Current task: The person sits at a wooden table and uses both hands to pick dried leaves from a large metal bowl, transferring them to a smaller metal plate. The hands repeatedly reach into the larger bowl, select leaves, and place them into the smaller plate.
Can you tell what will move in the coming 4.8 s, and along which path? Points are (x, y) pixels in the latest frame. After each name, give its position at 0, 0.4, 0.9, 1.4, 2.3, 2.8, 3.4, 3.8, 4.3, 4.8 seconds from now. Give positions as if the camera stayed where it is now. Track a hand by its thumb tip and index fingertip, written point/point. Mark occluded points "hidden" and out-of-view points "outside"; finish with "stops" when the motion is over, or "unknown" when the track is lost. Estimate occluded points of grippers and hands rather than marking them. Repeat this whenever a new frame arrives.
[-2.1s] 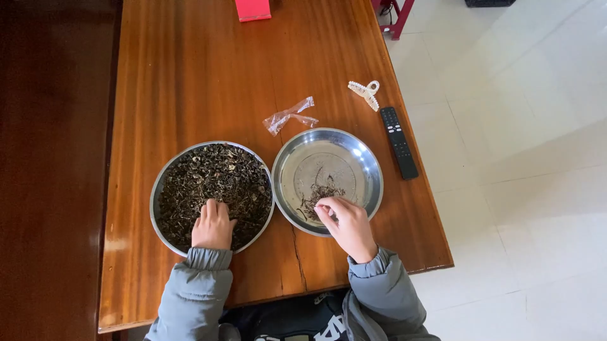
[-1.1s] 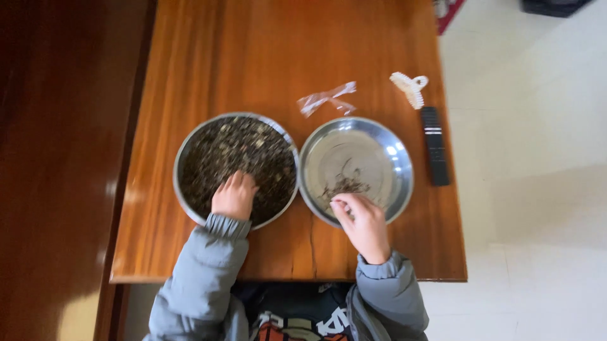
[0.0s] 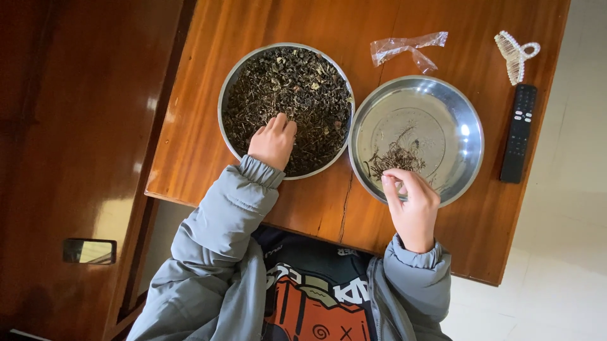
thin dried leaf stem: hidden hidden hidden (288, 123) (292, 123) (295, 126) (303, 139) stops
left hand: (293, 139)/(290, 134) (294, 135)/(291, 135) (292, 133)/(292, 131) (286, 123)/(286, 122) (284, 118)/(284, 121) (289, 123)/(283, 118) (298, 137)/(296, 131) (292, 129)/(293, 126) (300, 139)/(304, 137) (303, 141)/(303, 138)
right hand: (389, 175)/(387, 175) (386, 174)/(385, 173) (383, 172)/(383, 171) (381, 172)/(380, 170) (381, 177)/(381, 174) (348, 165)/(351, 159) (309, 142)/(310, 142) (307, 145)/(315, 141) (304, 140)/(307, 136) (307, 142)/(309, 141)

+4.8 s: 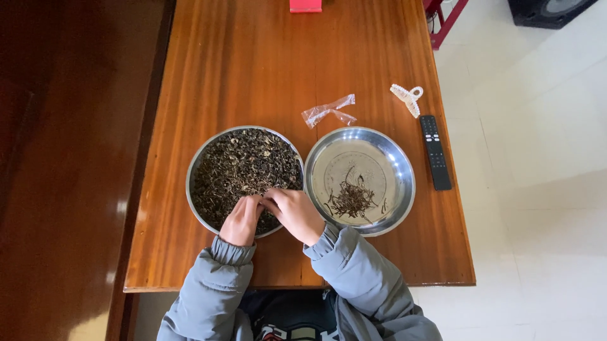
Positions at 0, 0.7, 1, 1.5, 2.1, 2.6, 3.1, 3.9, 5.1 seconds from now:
thin dried leaf stem: (261, 199) (288, 191) (349, 195) hidden hidden hidden hidden hidden hidden
thin dried leaf stem: hidden hidden hidden hidden hidden (300, 218) (341, 205) hidden hidden
left hand: (262, 203)/(261, 200) (251, 194)/(249, 192) (244, 195)/(237, 194) (260, 190)/(254, 183) (253, 196)/(246, 198) (302, 217)/(295, 218) (251, 198)/(252, 196) (250, 198)/(250, 193) (312, 208)/(312, 208)
right hand: (264, 202)/(265, 201) (292, 188)/(292, 186) (354, 191)/(352, 188) (359, 196)/(357, 194) (322, 208)/(323, 204) (299, 218)/(300, 217) (343, 206)/(352, 210) (332, 210)/(335, 210) (317, 210)/(322, 204)

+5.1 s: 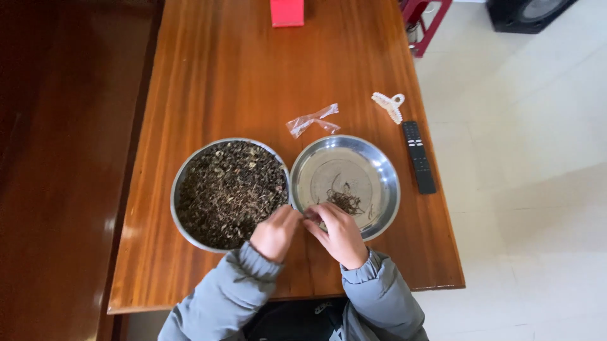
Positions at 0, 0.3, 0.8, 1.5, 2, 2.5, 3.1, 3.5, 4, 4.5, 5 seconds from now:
thin dried leaf stem: (303, 216) (323, 210) (335, 205) hidden hidden hidden hidden hidden hidden hidden hidden
thin dried leaf stem: hidden hidden hidden hidden hidden hidden hidden hidden (244, 196) (306, 221) (328, 214)
left hand: (299, 218)/(299, 218) (318, 213)/(317, 214) (331, 212)/(330, 208) (249, 214)/(254, 195) (240, 200)/(238, 195) (235, 197)/(233, 190) (240, 188)/(241, 189) (240, 196)/(234, 191) (242, 198)/(241, 191) (307, 227)/(300, 217) (311, 218)/(306, 206)
right hand: (302, 220)/(307, 214) (323, 217)/(323, 214) (338, 214)/(337, 212) (335, 211)/(341, 206) (337, 209)/(339, 207) (335, 210)/(336, 207) (334, 211)/(337, 209) (334, 212)/(337, 209) (332, 213)/(333, 209) (307, 227)/(308, 214) (331, 219)/(332, 213)

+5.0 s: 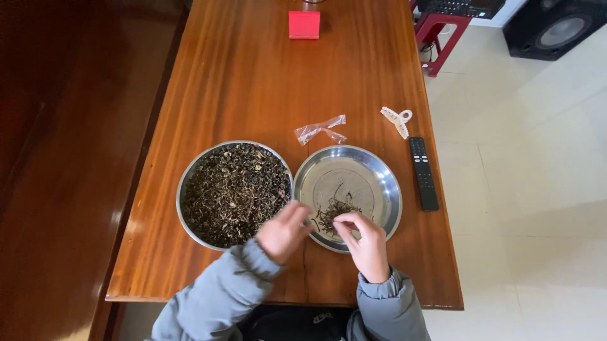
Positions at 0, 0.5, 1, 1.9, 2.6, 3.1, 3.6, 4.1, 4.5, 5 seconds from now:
left hand: (315, 225)/(312, 212) (249, 223)/(245, 209) (245, 215)/(248, 197) (236, 192)/(230, 193) (253, 183)/(254, 180) (248, 188)/(255, 180) (252, 186)/(251, 185) (283, 206)/(279, 201) (319, 219)/(314, 224) (258, 210)/(253, 192)
right hand: (335, 226)/(336, 220) (344, 226)/(348, 218) (343, 227)/(346, 220) (342, 224)/(345, 220) (340, 225)/(343, 220) (344, 227)/(346, 223) (344, 226)/(345, 223) (332, 225)/(333, 221) (319, 226)/(320, 223) (349, 218)/(352, 214)

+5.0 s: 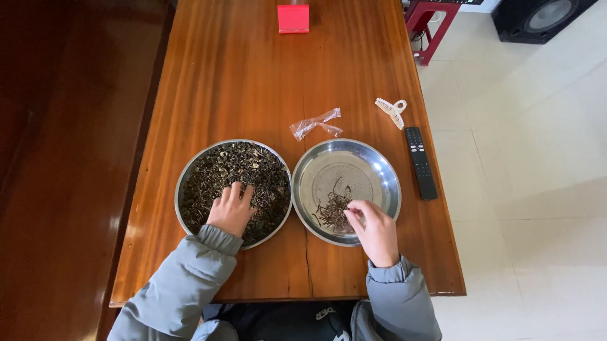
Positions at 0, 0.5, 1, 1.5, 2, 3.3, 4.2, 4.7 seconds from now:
left hand: (256, 210)/(250, 191) (247, 204)/(247, 200) (251, 201)/(245, 196) (255, 204)/(255, 197) (295, 220)/(290, 220) (260, 210)/(255, 197) (251, 206)/(252, 200) (256, 205)/(255, 199)
right hand: (347, 212)/(350, 209) (345, 216)/(348, 214) (344, 215)/(346, 214) (339, 216)/(341, 215) (306, 223)/(309, 218) (342, 214)/(343, 210) stops

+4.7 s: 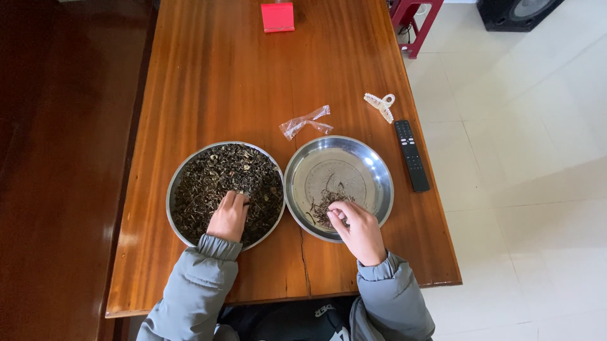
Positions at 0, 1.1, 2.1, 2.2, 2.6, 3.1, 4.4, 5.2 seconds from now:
left hand: (247, 207)/(246, 202) (299, 224)/(293, 229) (254, 210)/(245, 218) (232, 209)/(233, 218) (237, 222)/(225, 197) (235, 213)/(227, 205) (234, 208)/(228, 209) (246, 204)/(238, 205)
right hand: (332, 214)/(331, 210) (311, 222)/(312, 218) (330, 212)/(333, 215) (331, 212)/(332, 215) (327, 212)/(328, 213) (325, 215)/(324, 214) stops

